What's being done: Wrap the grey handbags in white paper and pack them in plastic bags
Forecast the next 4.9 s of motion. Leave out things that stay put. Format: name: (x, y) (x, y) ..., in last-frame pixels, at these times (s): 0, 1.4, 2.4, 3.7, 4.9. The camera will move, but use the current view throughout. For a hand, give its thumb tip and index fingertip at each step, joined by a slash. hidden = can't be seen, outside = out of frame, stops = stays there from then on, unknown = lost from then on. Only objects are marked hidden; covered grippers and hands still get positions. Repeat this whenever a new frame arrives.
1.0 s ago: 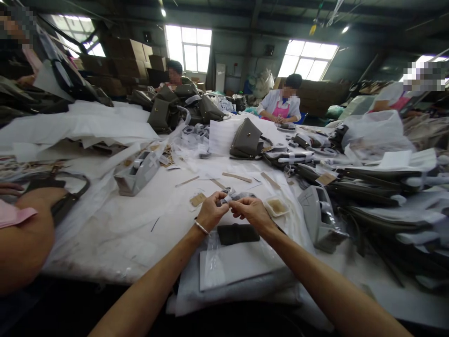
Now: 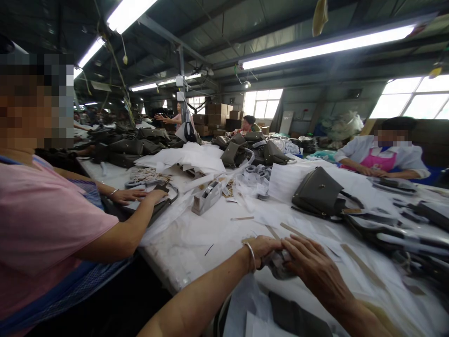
coiled strap wrapped in white paper: (281, 264) (294, 273) hidden hidden hidden
brown paper hang tag: (247, 241) (247, 241) (244, 249) hidden (306, 323)
left hand: (287, 248)/(283, 250) (231, 226)/(231, 223) (255, 227)/(246, 229) (275, 261)/(273, 272) (264, 258)/(268, 259)
right hand: (290, 257)/(283, 242) (297, 260)/(291, 258) (253, 258)/(252, 242) (271, 245)/(273, 252) (270, 273)/(270, 272)

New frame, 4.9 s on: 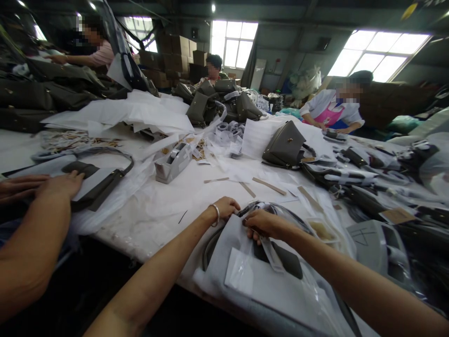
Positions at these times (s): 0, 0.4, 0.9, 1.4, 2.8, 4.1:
brown paper hang tag: (272, 255) (257, 239) (248, 229) (229, 219) (229, 202) hidden
left hand: (237, 213)/(241, 213) (234, 212)/(239, 212) (231, 205)/(230, 208) (232, 198)/(228, 203) (232, 204)/(228, 200) outside
right hand: (244, 225)/(244, 225) (239, 216)/(240, 217) (240, 217)/(241, 210) (234, 223)/(231, 212) (232, 205)/(230, 206) unknown

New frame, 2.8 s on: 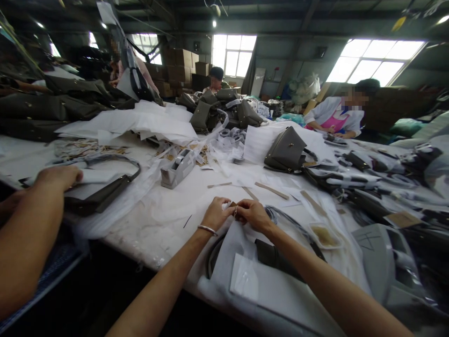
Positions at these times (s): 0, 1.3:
left hand: (235, 208)/(232, 205) outside

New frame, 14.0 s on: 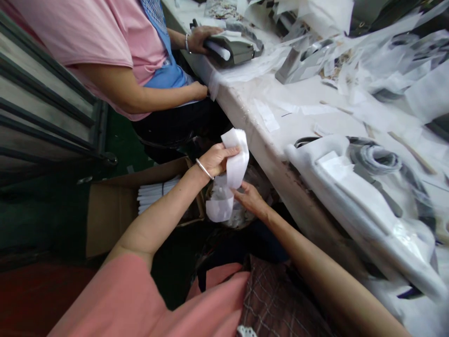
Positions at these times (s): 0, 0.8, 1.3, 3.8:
white wrapping paper strip: (236, 161) (245, 180) (248, 152) (273, 114)
left hand: (242, 146)/(240, 146) (233, 225)/(241, 219) (221, 202)/(221, 203) (225, 207)/(223, 208)
right hand: (226, 191)/(226, 184) (247, 160)/(248, 147) (258, 141)/(264, 117) (239, 218)/(234, 204)

